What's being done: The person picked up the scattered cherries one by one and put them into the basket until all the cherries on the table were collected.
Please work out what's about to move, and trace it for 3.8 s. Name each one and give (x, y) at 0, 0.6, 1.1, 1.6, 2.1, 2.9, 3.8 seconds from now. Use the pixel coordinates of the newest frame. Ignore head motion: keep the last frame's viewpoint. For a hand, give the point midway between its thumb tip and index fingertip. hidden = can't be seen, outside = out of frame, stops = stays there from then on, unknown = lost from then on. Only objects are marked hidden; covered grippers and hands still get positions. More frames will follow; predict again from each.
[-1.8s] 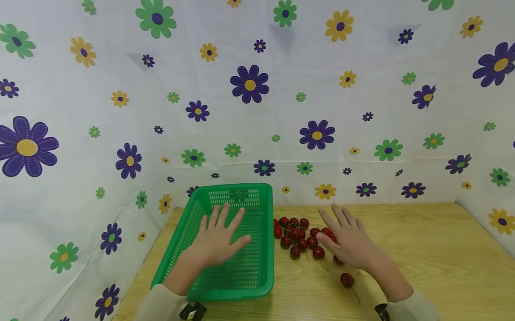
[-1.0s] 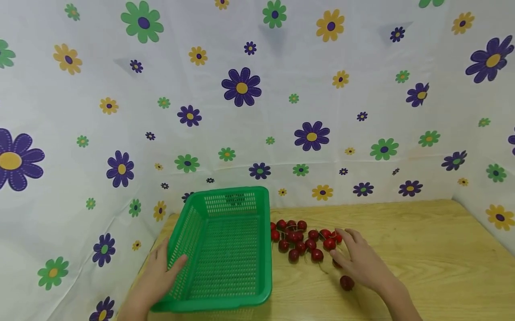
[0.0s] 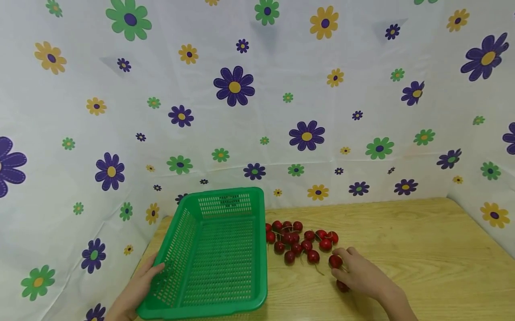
dark red cherry: (342, 285) (342, 285) (342, 285) (342, 285) (345, 283) (349, 279) (341, 254)
right hand: (318, 256) (317, 260) (317, 261) (318, 258) (325, 263) (332, 275) (328, 248)

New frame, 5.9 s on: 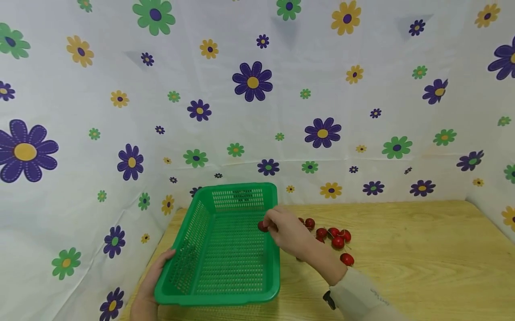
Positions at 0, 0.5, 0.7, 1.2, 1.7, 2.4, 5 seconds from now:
dark red cherry: (263, 226) (250, 242) (250, 243) (252, 249) (256, 270) (252, 258) (247, 262)
right hand: (259, 223) (242, 235) (244, 236) (247, 240) (246, 238) (243, 238) (364, 266)

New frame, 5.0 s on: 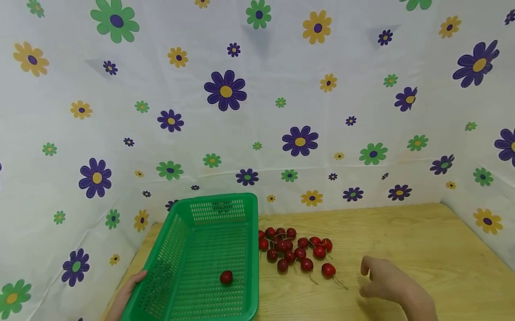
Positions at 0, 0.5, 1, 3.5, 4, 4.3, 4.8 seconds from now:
red cherry: (328, 270) (328, 270) (328, 270) (321, 261) (319, 252) (320, 244) (315, 236)
right hand: (346, 275) (339, 281) (337, 282) (327, 270) (324, 264) (324, 259) (319, 251)

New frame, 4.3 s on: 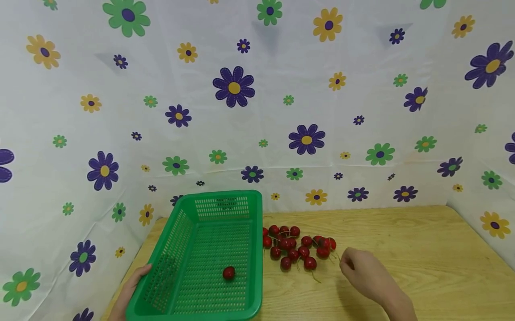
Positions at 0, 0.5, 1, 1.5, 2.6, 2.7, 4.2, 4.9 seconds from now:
red cherry: (324, 243) (320, 235) (294, 233) (245, 241) (210, 252) (212, 253) (232, 305) (227, 306)
right hand: (328, 258) (323, 250) (299, 248) (258, 249) (222, 256) (223, 257) (227, 264) (228, 263)

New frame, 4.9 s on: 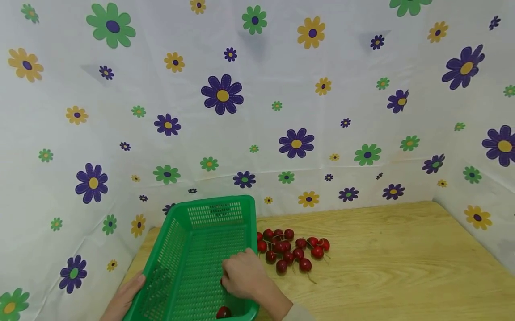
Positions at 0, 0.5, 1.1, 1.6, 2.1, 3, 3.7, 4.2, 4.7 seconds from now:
right hand: (223, 269) (223, 269) (222, 271) (218, 267) (218, 253) (235, 260) (241, 270) (241, 271) (255, 263)

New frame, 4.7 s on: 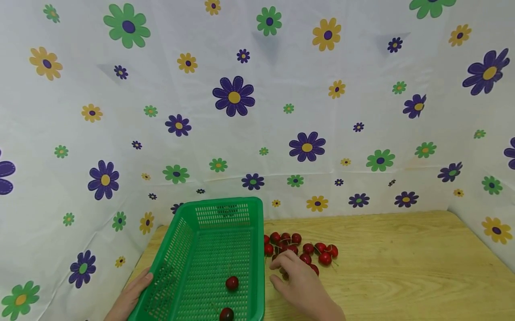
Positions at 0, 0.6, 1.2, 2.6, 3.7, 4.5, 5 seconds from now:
bright red cherry: (332, 251) (332, 251) (332, 251) (332, 251) (335, 256) (334, 242) (319, 234)
right hand: (262, 267) (290, 253) (321, 248) (323, 258) (331, 249) (333, 236) (323, 231)

